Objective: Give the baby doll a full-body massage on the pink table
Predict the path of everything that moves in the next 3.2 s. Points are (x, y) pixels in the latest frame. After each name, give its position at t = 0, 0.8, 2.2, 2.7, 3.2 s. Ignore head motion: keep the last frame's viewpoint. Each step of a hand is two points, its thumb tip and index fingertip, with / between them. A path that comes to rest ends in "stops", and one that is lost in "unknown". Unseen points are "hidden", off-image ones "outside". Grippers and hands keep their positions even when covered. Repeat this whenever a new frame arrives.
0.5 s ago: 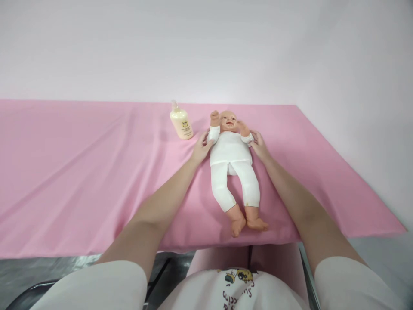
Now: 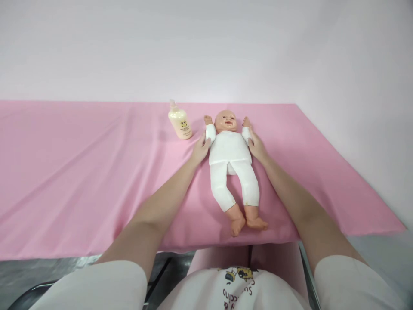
left hand: (211, 138)/(211, 131) (211, 141)/(212, 137) (193, 135)/(186, 133) unknown
right hand: (246, 138)/(247, 127) (246, 141)/(245, 135) (263, 137)/(270, 130) unknown

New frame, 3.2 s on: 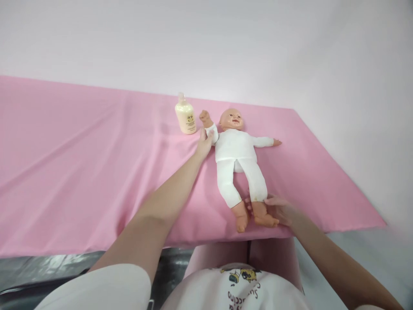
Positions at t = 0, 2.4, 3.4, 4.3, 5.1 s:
left hand: (213, 129)/(212, 127) (219, 137)/(217, 130) (214, 133)/(214, 129) (215, 135)/(214, 128) (210, 134)/(208, 128)
right hand: (264, 202)/(254, 199) (271, 165)/(258, 179) (282, 163)/(267, 176) (272, 167)/(254, 176) (267, 187)/(251, 188)

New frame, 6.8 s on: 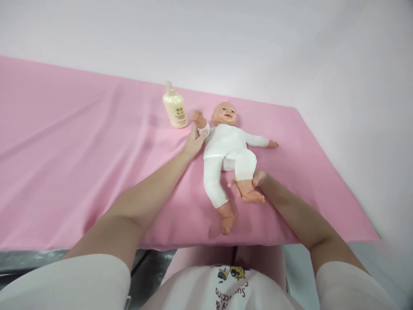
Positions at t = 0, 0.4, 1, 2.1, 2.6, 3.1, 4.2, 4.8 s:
left hand: (207, 130)/(205, 123) (208, 132)/(206, 126) (206, 130)/(203, 125) (199, 124)/(196, 122) (209, 131)/(209, 132) (211, 135)/(214, 131) (201, 128)/(202, 121) (197, 126)/(193, 118)

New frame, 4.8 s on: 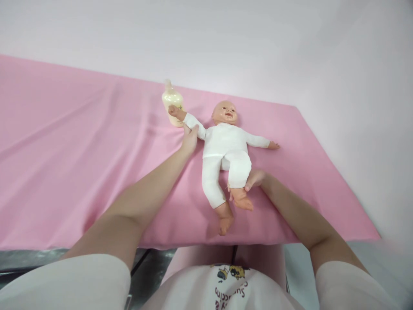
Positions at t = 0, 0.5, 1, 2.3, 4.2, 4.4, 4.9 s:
left hand: (196, 125)/(193, 116) (210, 133)/(213, 128) (211, 136)/(219, 132) (206, 130)/(208, 123) (200, 125)/(195, 121) (212, 136)/(215, 133) (213, 137)/(216, 132)
right hand: (247, 192)/(228, 193) (263, 174)/(243, 182) (245, 149)/(235, 160) unknown

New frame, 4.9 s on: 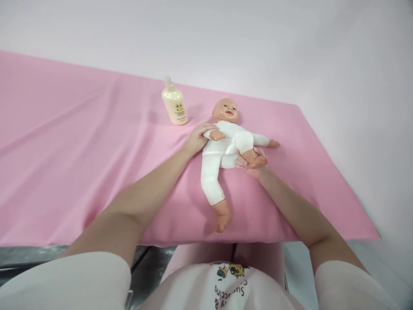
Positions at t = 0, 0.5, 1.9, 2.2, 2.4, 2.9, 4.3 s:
left hand: (213, 135)/(217, 130) (199, 122)/(198, 118) (217, 139)/(220, 133) (209, 129)/(210, 125) (196, 122)/(196, 119) (194, 121)/(193, 117) unknown
right hand: (251, 144)/(239, 154) (254, 174)/(236, 179) (247, 149)/(234, 158) (255, 166)/(234, 170) (247, 192)/(227, 190) (242, 196)/(225, 192) (250, 183)/(226, 189)

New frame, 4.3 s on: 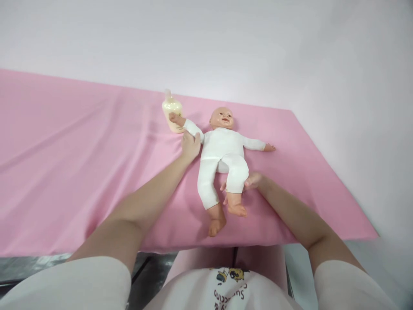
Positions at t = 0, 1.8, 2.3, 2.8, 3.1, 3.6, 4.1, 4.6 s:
right hand: (247, 185)/(224, 193) (250, 139)/(252, 138) (249, 142)/(252, 135) (245, 144)/(261, 133) (247, 145)/(257, 137) (250, 134)/(259, 127) (237, 147)/(230, 140) unknown

